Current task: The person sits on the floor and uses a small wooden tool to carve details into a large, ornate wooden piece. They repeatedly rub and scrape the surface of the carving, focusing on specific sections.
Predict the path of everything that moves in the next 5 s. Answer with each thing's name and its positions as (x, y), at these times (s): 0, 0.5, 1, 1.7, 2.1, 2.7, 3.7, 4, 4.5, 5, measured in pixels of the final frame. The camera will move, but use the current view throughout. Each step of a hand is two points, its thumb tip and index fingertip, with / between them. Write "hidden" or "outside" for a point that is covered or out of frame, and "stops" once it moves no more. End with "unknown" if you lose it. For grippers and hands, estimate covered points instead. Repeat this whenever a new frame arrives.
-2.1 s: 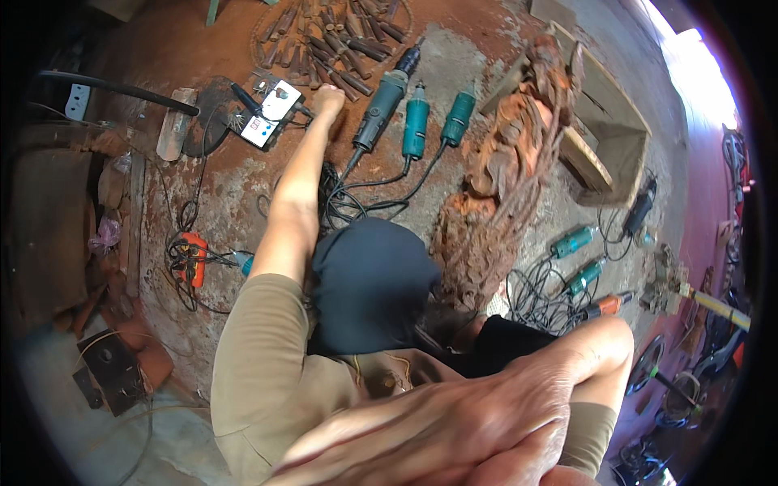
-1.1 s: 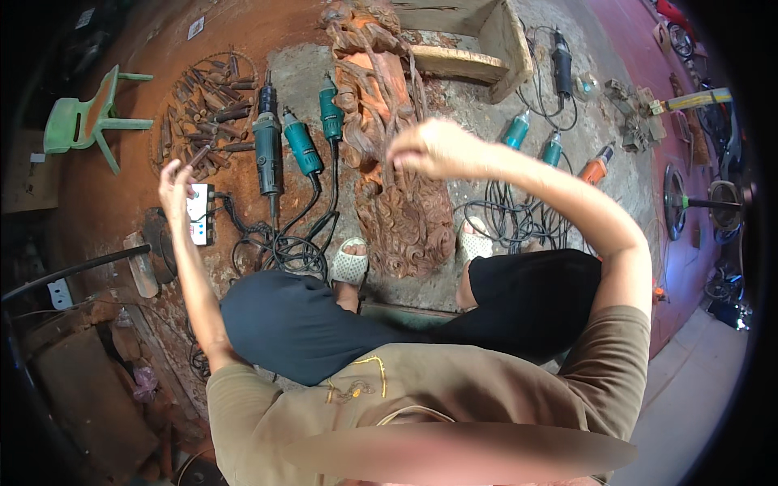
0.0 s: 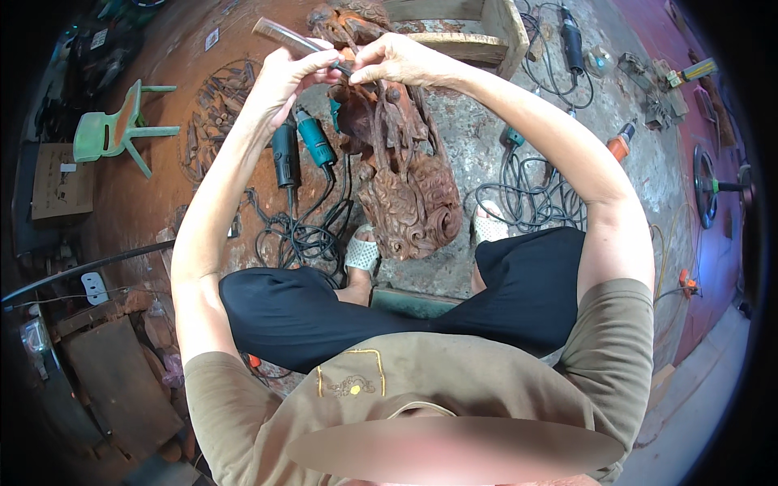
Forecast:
wooden-handled carving chisel: (304, 46) (357, 17) (396, 49) (428, 87) (420, 82) (432, 75) (444, 98) (410, 61) (402, 46) (391, 41)
left hand: (334, 53)/(336, 49) (375, 30)/(373, 18) (323, 56)/(325, 46) (335, 89)/(340, 78) (335, 94)/(339, 84) (330, 95)/(336, 85) (328, 93)/(334, 85) (330, 94)/(337, 85) (333, 93)/(339, 84) (327, 83)/(333, 74)
right hand: (352, 84)/(351, 78) (373, 39)/(370, 34) (379, 52)/(377, 50) (399, 87)/(398, 79) (395, 80)/(391, 72) (403, 82)/(406, 78) (411, 103)/(417, 103) (379, 59)/(383, 54) (375, 52)/(379, 51) (374, 50)/(374, 47)

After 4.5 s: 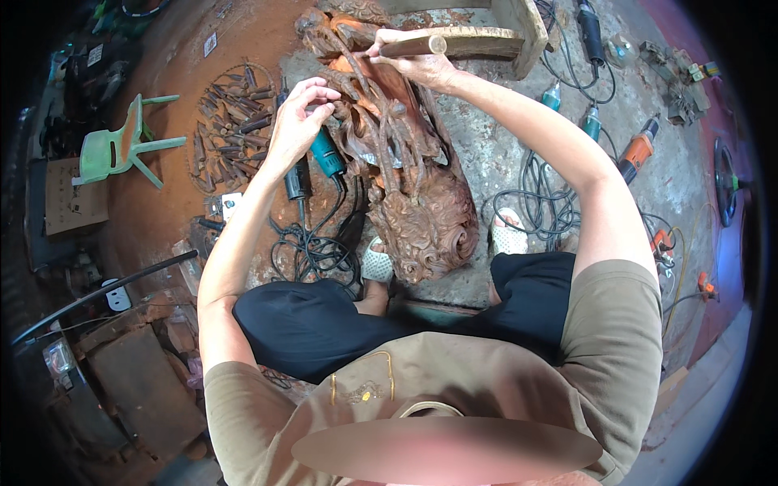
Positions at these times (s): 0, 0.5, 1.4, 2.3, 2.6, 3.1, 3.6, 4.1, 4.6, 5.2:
wooden-handled carving chisel: (401, 49) (389, 45) (270, 77) (285, 70) (310, 77) (302, 73) (314, 78) (305, 74) (297, 70) (297, 19)
left hand: (330, 108)/(337, 98) (322, 99)/(328, 87) (303, 70)/(297, 60) (310, 63)/(311, 63) (336, 72)/(336, 71) (326, 67)/(326, 63) (345, 72)/(343, 71) (334, 63)/(329, 61) (328, 64)/(328, 65) (320, 11)/(316, 4)
right hand: (372, 59)/(377, 56) (370, 57)/(371, 53) (343, 34)/(335, 12) unknown

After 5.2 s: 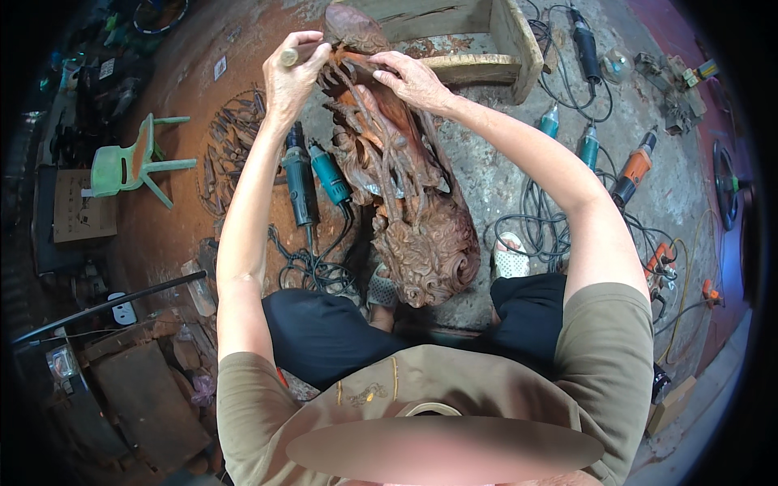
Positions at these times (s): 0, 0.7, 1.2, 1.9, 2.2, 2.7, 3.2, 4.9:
wooden-handled carving chisel: (305, 52) (314, 52) (320, 53) (299, 58) (282, 51) (281, 42) (292, 31) (290, 32)
left hand: (326, 45)/(323, 38) (339, 50)/(338, 43) (345, 52)/(346, 48) (321, 49)/(321, 50) (310, 43)/(312, 44) (311, 36)/(312, 40) (315, 27)/(311, 36) (308, 30)/(309, 35)

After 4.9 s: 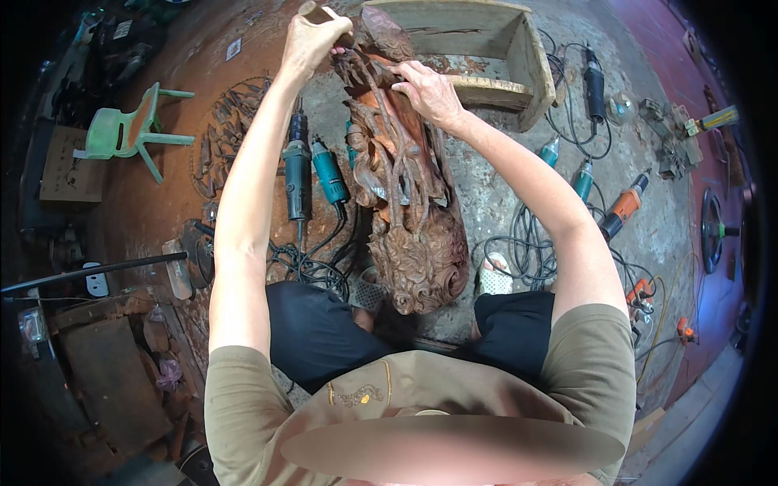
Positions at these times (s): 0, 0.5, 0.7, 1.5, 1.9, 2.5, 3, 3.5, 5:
wooden-handled carving chisel: (325, 22) (297, 29) (286, 59) (317, 93) (322, 99) (336, 110) (348, 133) (345, 111) (319, 93)
left hand: (343, 24)/(342, 29) (305, 17)/(310, 23) (299, 45)/(301, 55) (344, 84)/(341, 87) (349, 88)/(343, 92) (364, 102)/(357, 98) (367, 112)/(363, 110) (368, 104)/(364, 104) (345, 83)/(340, 88)

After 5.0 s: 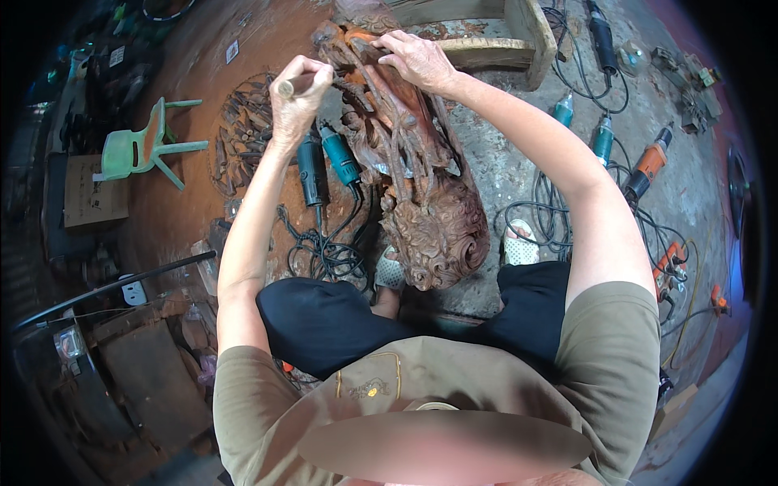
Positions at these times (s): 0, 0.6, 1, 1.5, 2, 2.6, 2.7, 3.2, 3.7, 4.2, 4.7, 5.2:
wooden-handled carving chisel: (305, 83) (295, 82) (286, 70) (295, 83) (281, 173) (340, 153) (347, 149) (327, 136) (333, 135) (348, 143) (366, 151) (369, 150)
left hand: (328, 69)/(325, 74) (310, 72)/(311, 77) (304, 62)/(307, 68) (310, 70)/(315, 71) (290, 159)/(295, 153) (362, 143)/(351, 128) (368, 135)/(353, 121) (352, 121)/(348, 117) (355, 116)/(351, 109) (368, 126)/(360, 119) (380, 131)/(368, 118) (387, 131)/(376, 120)
right hand: (381, 62)/(378, 45) (385, 60)/(379, 44) (385, 59)/(379, 44) (386, 59)/(382, 44) (377, 63)/(391, 60) (388, 89)/(392, 98) (387, 90)/(394, 98) (387, 89)/(396, 99) stops

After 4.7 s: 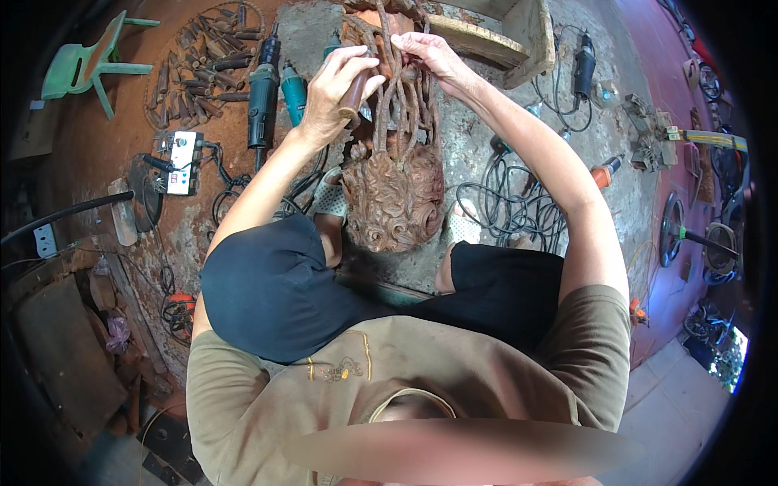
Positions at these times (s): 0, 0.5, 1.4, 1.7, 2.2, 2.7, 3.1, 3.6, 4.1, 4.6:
wooden-handled carving chisel: (355, 90) (359, 90) (357, 103) (363, 98) (274, 75) (292, 77) (358, 90) (349, 90) (301, 82) (317, 60)
left hand: (375, 75)/(372, 58) (384, 77)/(380, 62) (382, 87)/(375, 75) (382, 81)/(378, 69) (258, 56)/(275, 61) (312, 62)/(313, 58) (380, 78)/(374, 61) (379, 81)/(378, 71) (336, 67)/(334, 61) (358, 57)/(357, 54)
right hand: (393, 40)/(401, 54) (396, 39)/(402, 53) (394, 43)/(401, 56) (396, 41)/(403, 55) (399, 44)/(406, 56) (402, 43)/(408, 57) (400, 43)/(398, 47) (406, 50)/(391, 28) (428, 70)/(402, 59) (425, 65)/(396, 43)

